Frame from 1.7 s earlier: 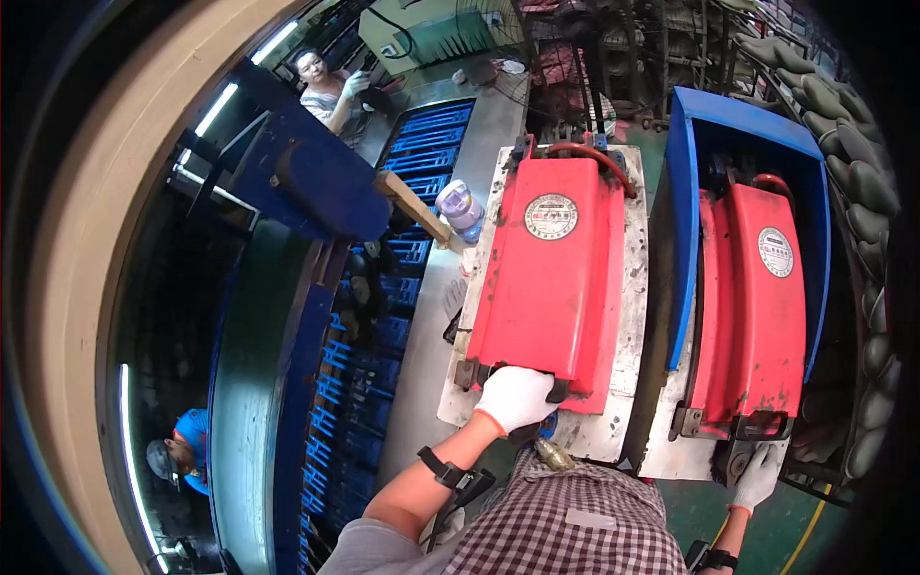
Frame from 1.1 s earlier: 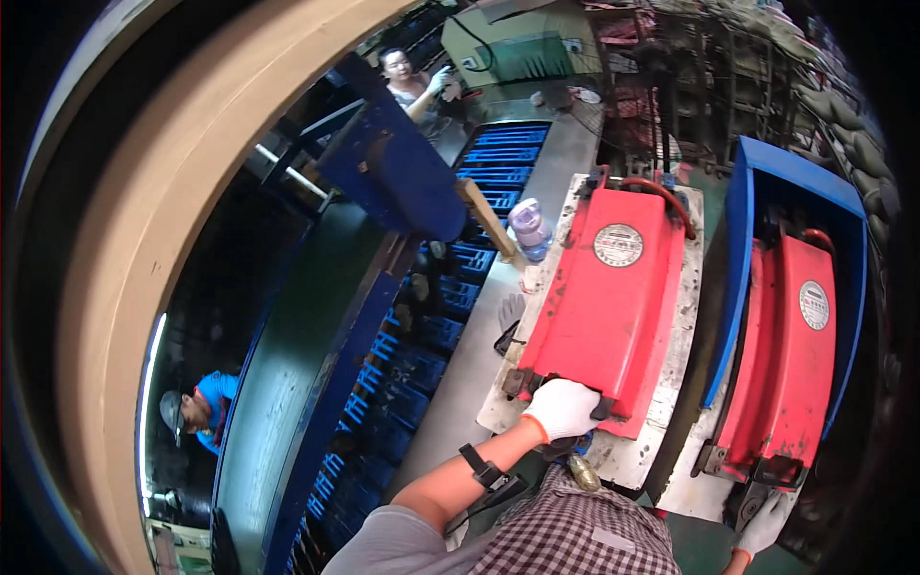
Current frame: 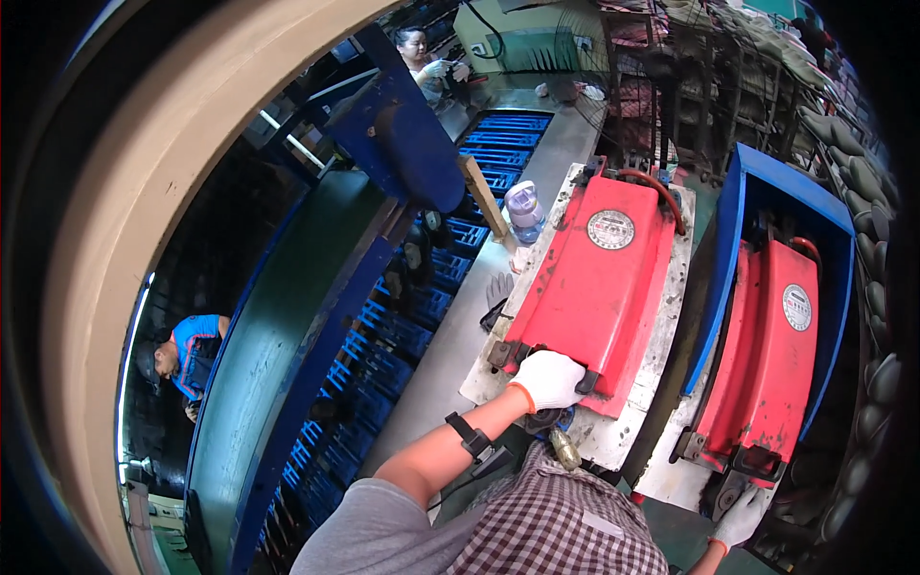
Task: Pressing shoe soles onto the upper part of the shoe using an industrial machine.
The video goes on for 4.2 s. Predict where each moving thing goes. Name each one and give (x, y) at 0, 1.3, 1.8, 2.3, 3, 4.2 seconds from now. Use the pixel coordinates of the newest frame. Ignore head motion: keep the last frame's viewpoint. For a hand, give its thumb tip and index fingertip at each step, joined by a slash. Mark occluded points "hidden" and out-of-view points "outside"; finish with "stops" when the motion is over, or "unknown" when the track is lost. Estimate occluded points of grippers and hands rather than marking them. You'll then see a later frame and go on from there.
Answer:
left hand: (582, 394)/(568, 381) (580, 393)/(568, 381) (580, 389)/(569, 383) (581, 392)/(567, 382) (586, 392)/(569, 381) (589, 345)/(575, 334)
right hand: (756, 486)/(760, 489) (756, 488)/(760, 489) (756, 488)/(762, 489) (756, 487)/(762, 489) (687, 470)/(688, 463) (551, 412)/(542, 404)

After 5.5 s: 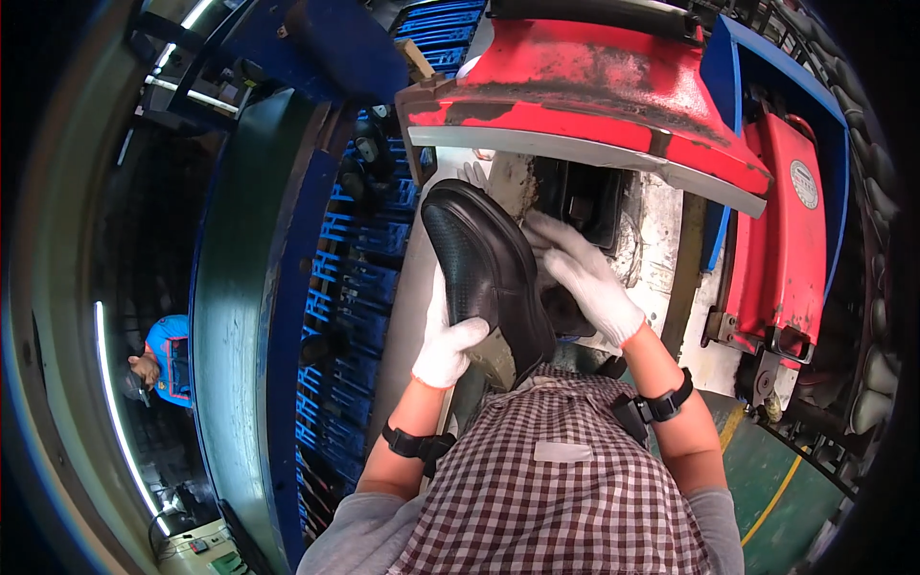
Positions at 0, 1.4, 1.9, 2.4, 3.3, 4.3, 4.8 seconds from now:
red press lid with black handle: (582, 93) (582, 93) (582, 93) (582, 93) (582, 93) (610, 150) (604, 159)
black shoe on a last: (489, 280) (333, 261) (342, 247) (342, 247) hidden hidden hidden
black shoe on a last: hidden hidden (323, 349) (340, 354) (558, 189) hidden hidden
brass-handled locking lever: (523, 349) (523, 349) (523, 349) (523, 349) (523, 349) (523, 349) (573, 374)
left hand: (485, 322)/(467, 241) (345, 255)/(319, 247) (320, 344)/(312, 342) (331, 369)/(339, 357) (367, 166)/(266, 88) (632, 260)/(599, 242) (613, 293)/(585, 274)
right hand: (545, 253)/(530, 220) (542, 289)/(542, 264) (550, 289)/(552, 284) (526, 290)/(527, 277) (564, 174)/(588, 141) (552, 369)/(540, 356) (556, 356)/(551, 363)

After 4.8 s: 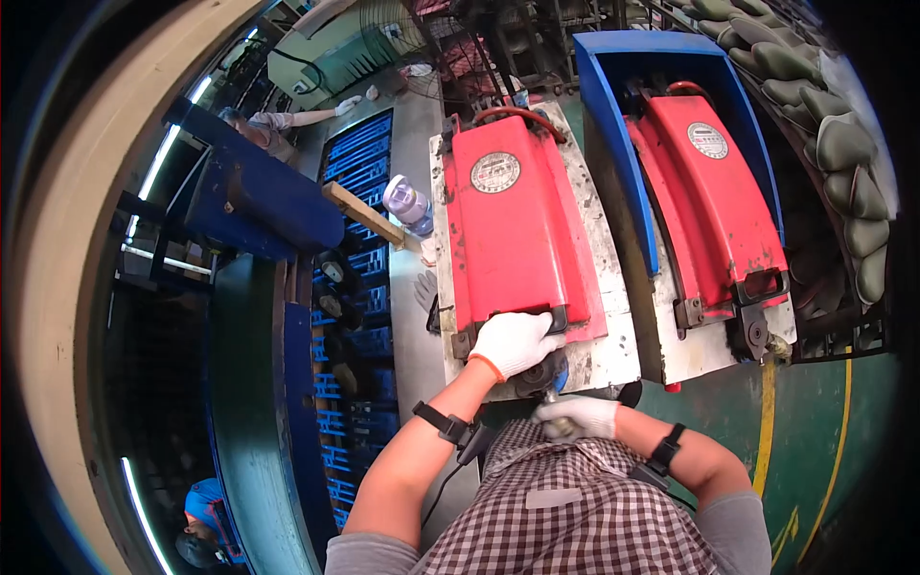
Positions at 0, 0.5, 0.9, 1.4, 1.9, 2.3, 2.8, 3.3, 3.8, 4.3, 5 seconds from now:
brass-handled locking lever: (558, 420) (575, 390) stops
left hand: (564, 338)/(535, 333) (571, 338)/(536, 334) (558, 335)/(534, 332) (557, 336)/(533, 335) (556, 332)/(537, 334) (554, 337)/(535, 338) (552, 338)/(533, 338) (551, 335)/(531, 335) (551, 337)/(532, 336) (555, 336)/(526, 331) (744, 317)/(755, 295)
right hand: (540, 411)/(540, 419) (777, 326)/(781, 322) (773, 317)/(772, 325) (773, 319)/(773, 323) (773, 316)/(780, 311) (771, 322)/(779, 318) (775, 322)/(778, 318) (771, 324)/(772, 322) (772, 323)/(773, 322) (770, 319)/(771, 319) (766, 316)/(767, 315)

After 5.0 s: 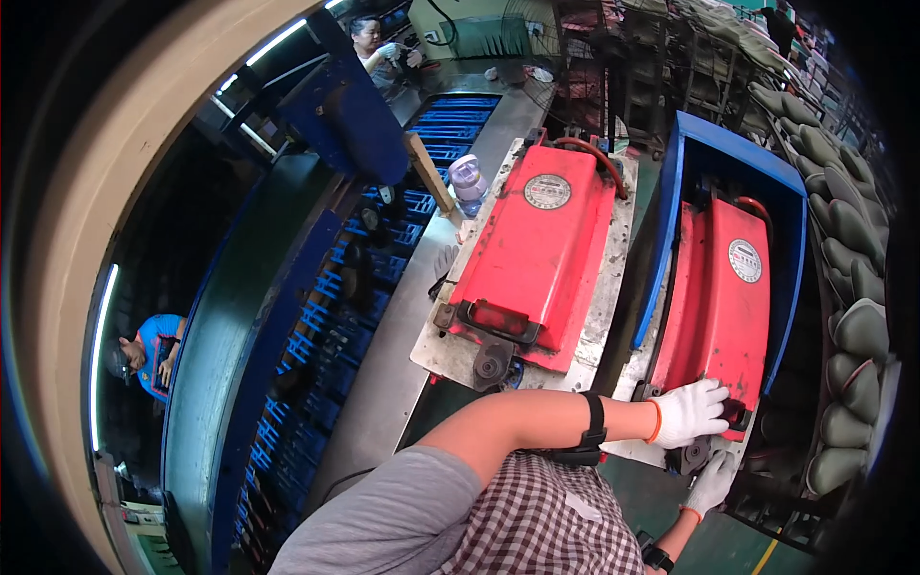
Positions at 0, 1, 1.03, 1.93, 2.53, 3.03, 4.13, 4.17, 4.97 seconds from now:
red press lid with black handle: (722, 309) (791, 274) (789, 267) (782, 239) stops
black shoe on a last: hidden hidden hidden (559, 373) (558, 380) (516, 362) (345, 304) (331, 300) (332, 294)
brass-handled locking lever: (707, 482) hidden hidden (661, 481) stops
left hand: (698, 436)/(719, 423) (824, 308)/(838, 276) (827, 291)/(839, 257) (538, 336)/(536, 276) (540, 319)/(536, 284) (436, 287)/(450, 264) (354, 312)/(333, 312) (348, 310)/(325, 309) (287, 357)/(303, 360)
right hand: (724, 453)/(725, 454) (702, 361)/(727, 339) (705, 354)/(731, 328) (621, 427)/(592, 393) (613, 420)/(583, 405) (597, 396)/(558, 377) (529, 416)/(523, 389) (528, 417)/(522, 389) (549, 424)/(548, 396)

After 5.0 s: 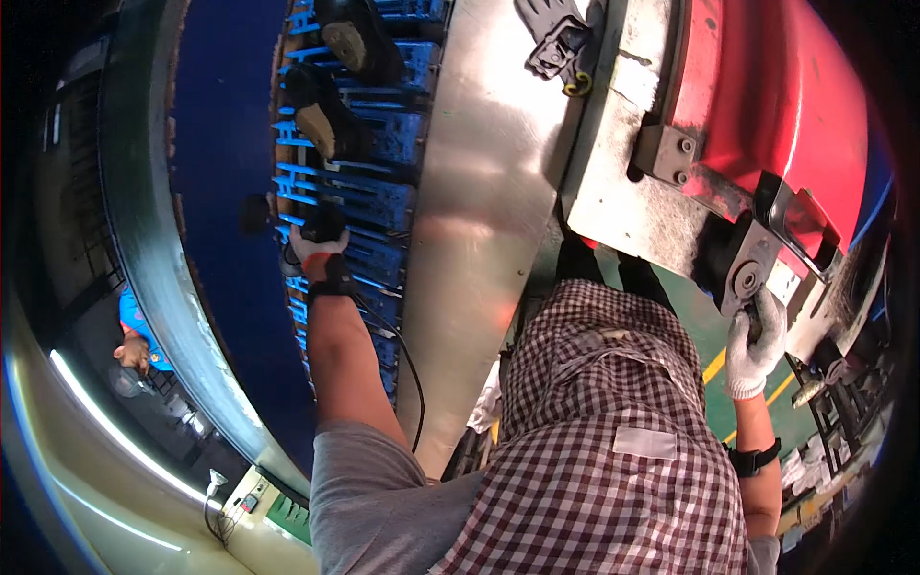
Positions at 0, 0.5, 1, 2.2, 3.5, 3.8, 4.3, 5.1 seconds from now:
black shoe on a last: (323, 223) (410, 256) (782, 207) (872, 283) hidden hidden hidden hidden
left hand: (293, 223)/(315, 210) (398, 326)/(421, 264) (802, 402)/(819, 241) unknown
right hand: (747, 317)/(760, 288) (738, 313)/(754, 283) (820, 381)/(848, 298) (875, 341)/(875, 325) (841, 350)/(842, 346) (843, 348)/(841, 346) (845, 347)/(845, 344) (847, 354)/(843, 354)

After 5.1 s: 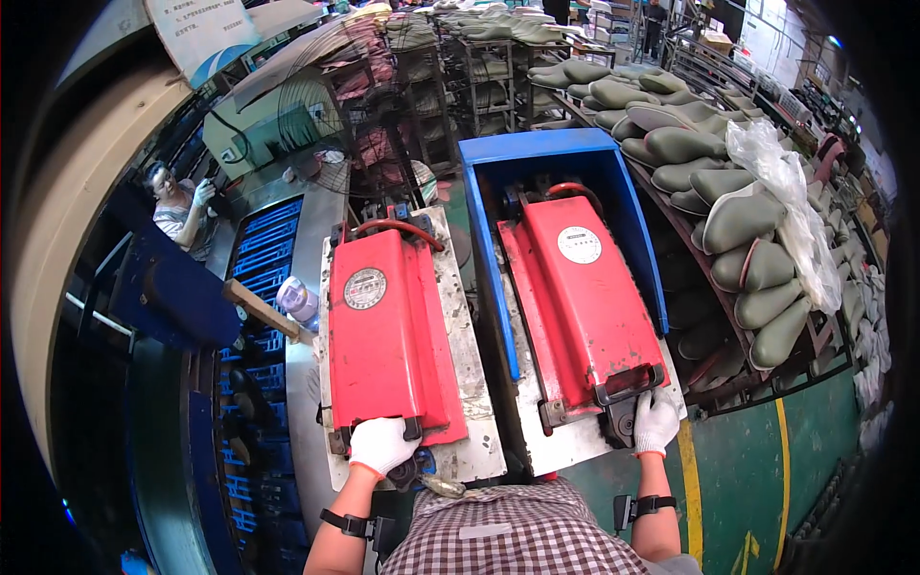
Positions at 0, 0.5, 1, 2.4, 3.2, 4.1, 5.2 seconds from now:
red press lid with black handle: (381, 338) (381, 338) (381, 338) (381, 338) (381, 338) (315, 266) (296, 288)
black shoe on a last: hidden hidden hidden hidden hidden (371, 358) (429, 478)
brass-handled locking lever: (443, 486) (443, 486) (443, 486) (443, 486) (397, 511) (327, 518) hidden
left hand: (424, 437)/(402, 435) (427, 435)/(410, 434) (423, 439)/(406, 436) (424, 441)/(403, 438) (431, 439)/(409, 436) (303, 380)/(267, 332) (384, 459)/(372, 421)
right hand: (648, 392)/(653, 393) (656, 389)/(665, 384) (655, 389)/(668, 382) (619, 420)/(615, 419) (386, 510)/(395, 522) (379, 383)/(388, 338) (512, 473)/(461, 462)

